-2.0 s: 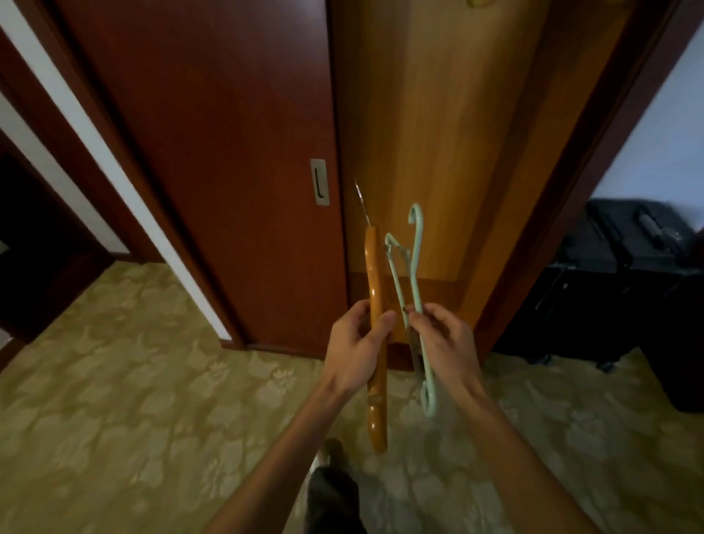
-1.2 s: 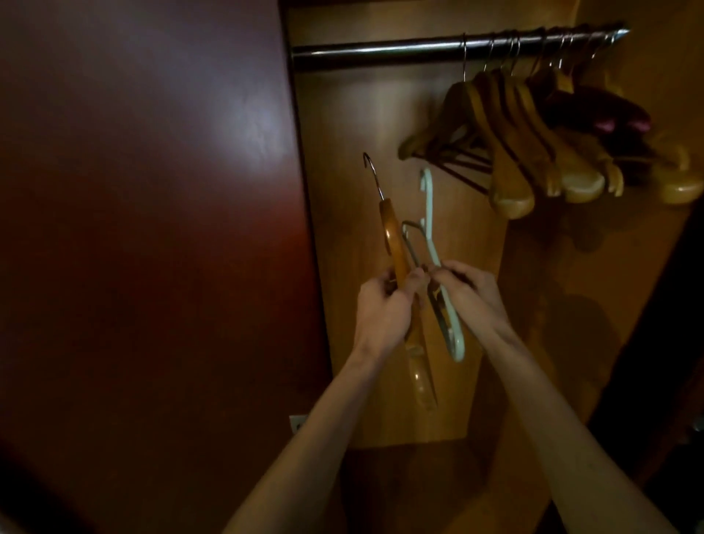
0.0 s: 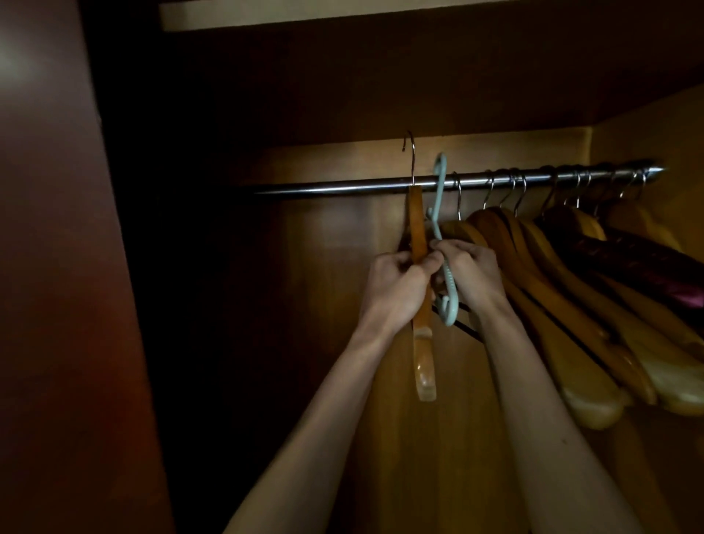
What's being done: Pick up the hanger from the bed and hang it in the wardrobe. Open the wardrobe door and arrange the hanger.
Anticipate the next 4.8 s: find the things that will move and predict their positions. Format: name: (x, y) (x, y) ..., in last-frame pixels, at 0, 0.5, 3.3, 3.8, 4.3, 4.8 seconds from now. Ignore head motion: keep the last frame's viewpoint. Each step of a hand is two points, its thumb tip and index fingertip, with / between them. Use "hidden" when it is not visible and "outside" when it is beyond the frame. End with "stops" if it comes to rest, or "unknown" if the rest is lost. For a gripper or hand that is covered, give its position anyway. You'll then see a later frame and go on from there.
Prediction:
wooden hanger with metal hook: (418, 244) (425, 259) hidden hidden hidden hidden
mint green plastic hanger: (442, 251) (448, 270) hidden hidden hidden hidden
dark red outer sliding wardrobe door: (66, 286) (66, 286) hidden hidden outside outside
left hand: (435, 253)/(439, 274) (444, 276)/(450, 293) unknown
right hand: (437, 243)/(425, 253) (440, 264)/(432, 278) unknown

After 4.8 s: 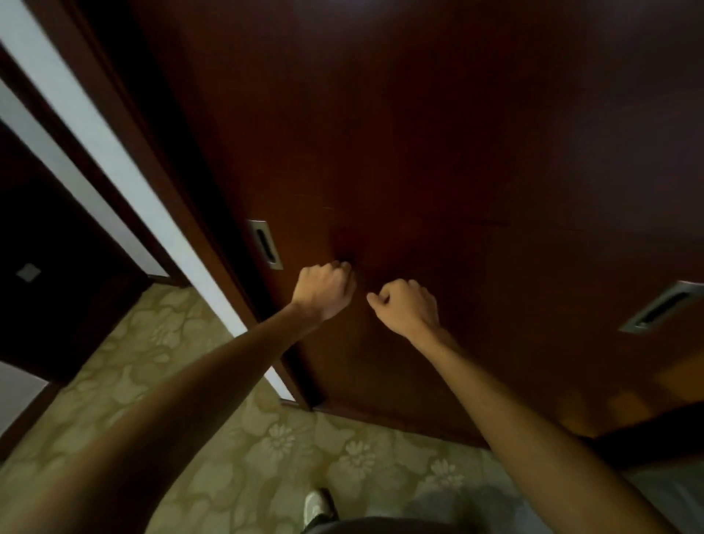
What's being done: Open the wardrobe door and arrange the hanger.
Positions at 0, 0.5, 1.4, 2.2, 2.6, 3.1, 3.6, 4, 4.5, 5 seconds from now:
dark red inner sliding wardrobe door: (269, 187) (295, 173) (325, 179) (414, 179) (468, 178) (528, 197) (564, 199) (575, 207) (654, 102) (654, 102)
left hand: (354, 271)/(345, 274) (269, 258)/(263, 263) (302, 258)/(286, 260) (387, 269)/(363, 275) (439, 278)/(412, 280) (489, 305)/(465, 289) (528, 314)/(504, 293) (533, 316)/(515, 298) (512, 170)/(506, 154) outside
right hand: (367, 294)/(379, 310) (276, 252)/(289, 259) (348, 258)/(358, 283) (423, 268)/(442, 298) (467, 272)/(489, 306) (512, 280)/(538, 316) (535, 283)/(567, 319) (537, 283)/(567, 315) (529, 156)/(529, 181) outside

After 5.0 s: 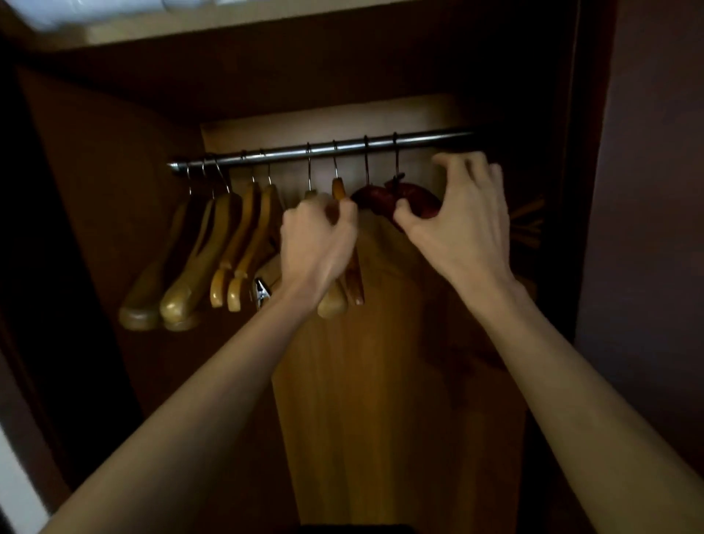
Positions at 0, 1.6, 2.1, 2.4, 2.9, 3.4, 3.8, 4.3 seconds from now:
red satin padded hanger: (416, 200) (348, 508) outside outside outside (356, 510) (416, 422) (391, 268)
red satin padded hanger: (374, 200) hidden outside outside outside (416, 512) (474, 441) (450, 309)
left hand: (346, 196)/(349, 217) outside/(325, 499) unknown

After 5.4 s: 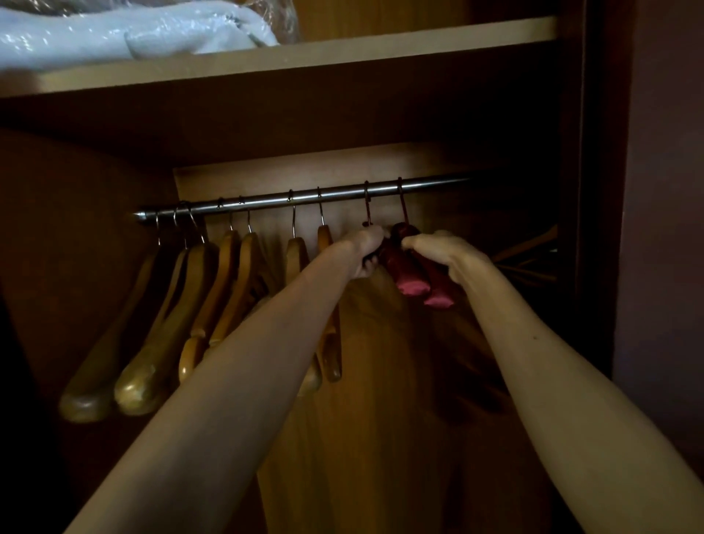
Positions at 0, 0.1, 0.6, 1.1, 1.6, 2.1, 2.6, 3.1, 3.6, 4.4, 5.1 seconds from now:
red satin padded hanger: (424, 268) (421, 269) (444, 248) stops
thick pale wooden hanger: (296, 264) (296, 264) (296, 264) (306, 305) (325, 290) (344, 457) (314, 528) (332, 516) outside (390, 394) (348, 255)
reddish-brown wooden hanger: (324, 242) (324, 242) (324, 242) (337, 261) (372, 279) (368, 420) (348, 525) outside outside (313, 464) (290, 272)
left hand: (385, 236)/(385, 248) (382, 236)/(380, 246) (297, 246)/(290, 256) (299, 264)/(315, 274) (322, 253)/(327, 271) (369, 411)/(363, 418) outside outside outside (333, 429)/(335, 410) (317, 251)/(308, 247)
right hand: (403, 249)/(411, 248) (402, 248)/(413, 249) (302, 257)/(320, 252) (283, 321)/(325, 251) (298, 287)/(316, 282) (340, 448)/(354, 411) outside/(373, 488) outside outside (368, 431)/(369, 409) (324, 256)/(327, 259)

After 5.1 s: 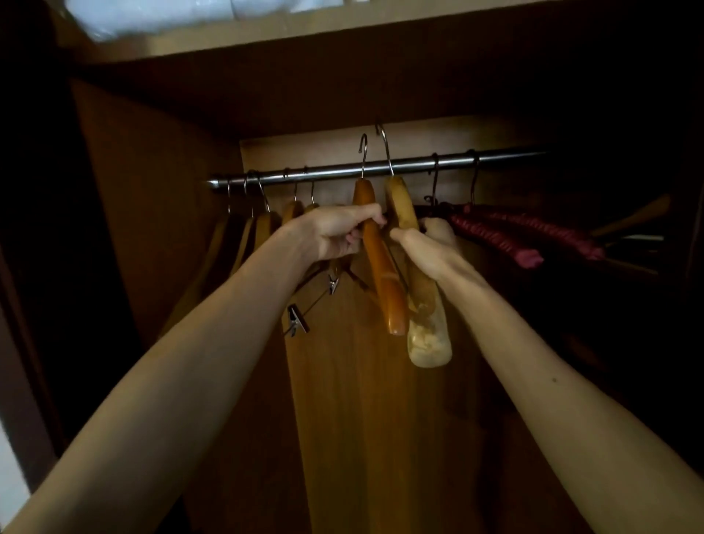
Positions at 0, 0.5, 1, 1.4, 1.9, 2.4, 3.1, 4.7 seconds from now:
thick pale wooden hanger: (409, 231) (408, 249) (404, 260) (401, 270) stops
reddish-brown wooden hanger: (374, 237) (373, 246) (367, 261) (359, 256) stops
wooden hanger with metal clips: (313, 211) (313, 211) (313, 211) (313, 211) (312, 261) (323, 283) (345, 420) (342, 480)
honey-colored wooden hanger: (292, 214) (292, 214) (292, 214) (292, 214) (295, 261) (310, 283) (328, 412) (383, 437)
left hand: (384, 224)/(375, 219) (389, 238)/(387, 236) (373, 234)/(361, 242) (302, 232)/(280, 236) (333, 240)/(316, 245) (349, 258)/(326, 263) (340, 465)/(337, 459) (344, 438)/(344, 462)
right hand: (392, 229)/(394, 232) (391, 250)/(394, 260) (389, 258)/(418, 244) (318, 255)/(335, 229) (254, 312)/(285, 280) (291, 300)/(313, 293) (365, 454)/(382, 405) (362, 447)/(359, 443)

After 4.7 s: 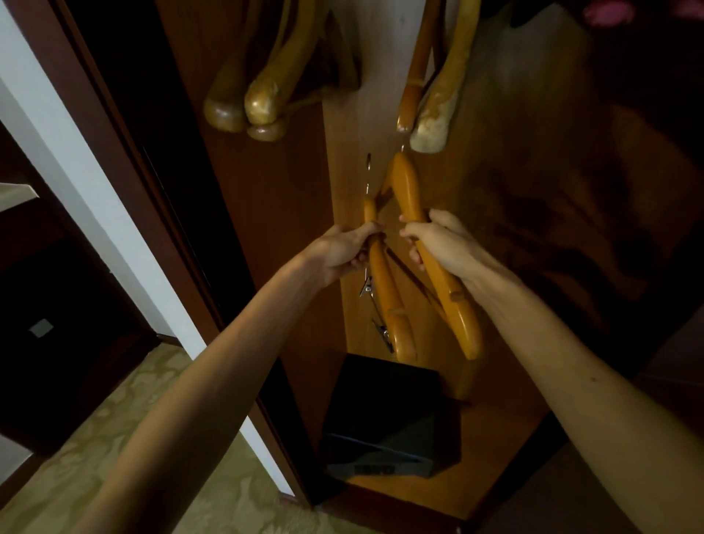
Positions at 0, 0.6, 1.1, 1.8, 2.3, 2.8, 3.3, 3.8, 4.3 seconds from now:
wooden hanger with metal clips: (378, 259) (347, 133) (352, 84) (355, 23) (364, 26) (364, 41) (351, 29) (373, 107) (373, 107)
honey-colored wooden hanger: (420, 226) (371, 110) (381, 68) (394, 16) (397, 25) (394, 37) (402, 32) (383, 97) (383, 97)
left hand: (383, 225)/(381, 243) (349, 83)/(345, 106) (357, 34)/(362, 61) outside outside/(373, 8) (372, 15)/(370, 45) (367, 121)/(362, 127) (497, 303)/(501, 305) (603, 385)/(599, 368)
right hand: (401, 227)/(398, 225) (354, 116)/(357, 129) unknown

